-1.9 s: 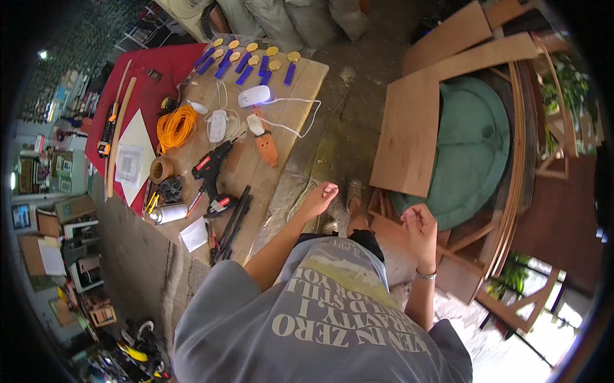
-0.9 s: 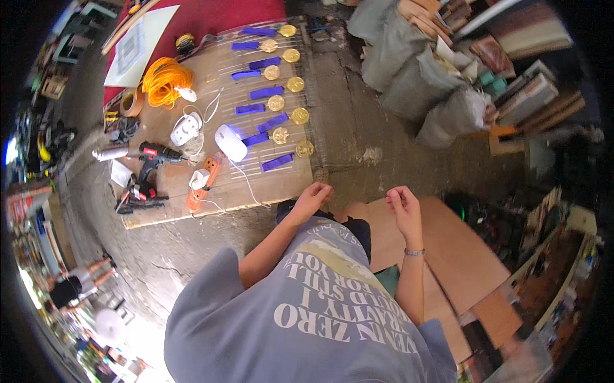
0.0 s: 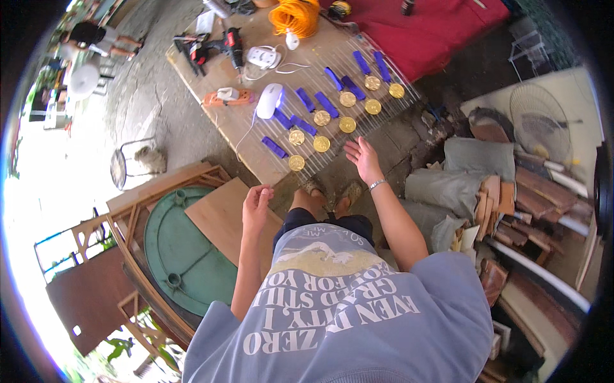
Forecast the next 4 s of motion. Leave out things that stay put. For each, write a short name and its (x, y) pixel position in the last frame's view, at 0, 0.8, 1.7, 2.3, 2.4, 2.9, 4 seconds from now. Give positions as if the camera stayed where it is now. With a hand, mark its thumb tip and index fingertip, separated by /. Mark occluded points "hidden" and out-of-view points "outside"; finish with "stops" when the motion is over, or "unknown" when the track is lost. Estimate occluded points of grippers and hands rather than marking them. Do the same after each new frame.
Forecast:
white UV lamp: (270, 101) (268, 97) (312, 211) (325, 179) (326, 177) (322, 179) (330, 160)
left hand: (265, 189)/(269, 186) (277, 107)/(253, 94) (312, 213)/(306, 206) (306, 185)/(319, 173) (307, 182)/(320, 171) (300, 182)/(319, 169) (317, 174)/(320, 157)
right hand: (362, 137)/(355, 138) (377, 161)/(373, 165) (357, 149)/(352, 148) (375, 168)/(373, 168) (371, 172)/(370, 171) (347, 153)/(341, 151) (362, 161)/(358, 160)

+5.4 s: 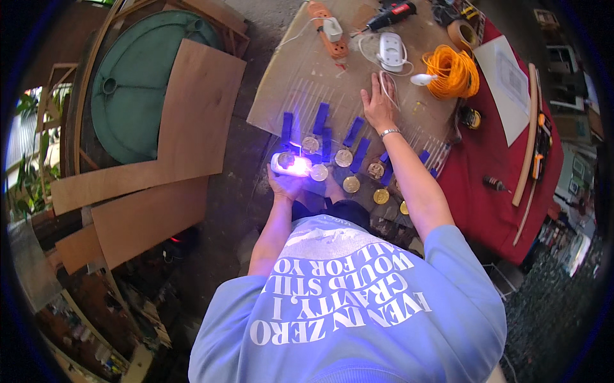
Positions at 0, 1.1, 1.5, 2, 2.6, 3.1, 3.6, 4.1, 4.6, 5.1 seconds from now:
white UV lamp: (292, 165) (310, 158) hidden hidden hidden hidden hidden hidden hidden hidden
left hand: (269, 164)/(289, 152) (282, 158)/(308, 144) unknown
right hand: (362, 91)/(374, 74) (374, 96)/(384, 79) (380, 122)/(391, 106) (446, 159)/(455, 158) (447, 177)/(461, 189) (442, 168)/(462, 183) (435, 167)/(461, 178) (431, 164)/(459, 174) (422, 165)/(455, 170) (422, 164)/(456, 169)

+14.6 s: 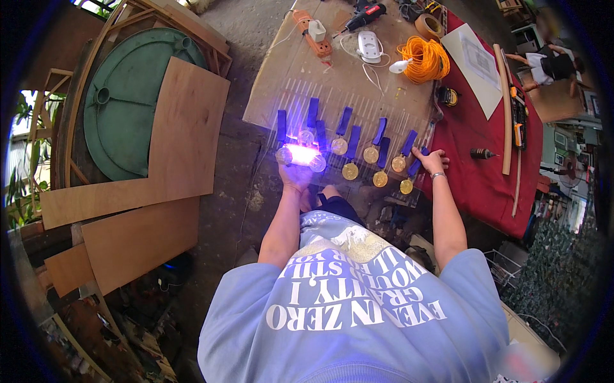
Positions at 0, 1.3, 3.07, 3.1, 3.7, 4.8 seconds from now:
left hand: (282, 151)/(297, 145) (271, 155)/(295, 143) stops
right hand: (412, 149)/(444, 151) (304, 162)/(301, 145) (293, 162)/(286, 146) (293, 161)/(286, 146) (303, 181)/(300, 168) (351, 192)/(351, 185)

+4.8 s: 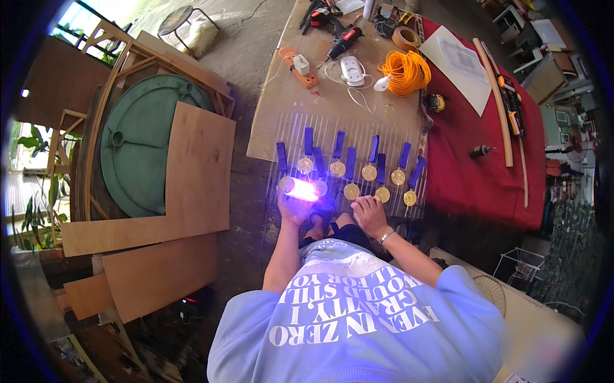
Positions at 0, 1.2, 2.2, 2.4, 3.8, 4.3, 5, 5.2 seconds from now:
white UV lamp: (301, 190) (316, 176) (315, 157) (312, 157) (205, 170) (270, 144) (289, 115) (289, 112)
clear panel with gold medals: (347, 169) (354, 129) (351, 105) (353, 104) (350, 92) (354, 94) stops
left hand: (276, 187)/(298, 178) (287, 173)/(314, 162) (287, 150)/(313, 146) (286, 153)/(311, 147) (189, 169)/(203, 165) (248, 140)/(266, 137) (271, 112)/(287, 117) (269, 108)/(286, 113)
right hand: (356, 212)/(354, 205) (381, 142)/(383, 139) (389, 106)/(391, 101) (390, 105)/(392, 100) (391, 89)/(393, 82) (393, 84)/(395, 75) (390, 90)/(391, 80) (390, 92)/(391, 81)

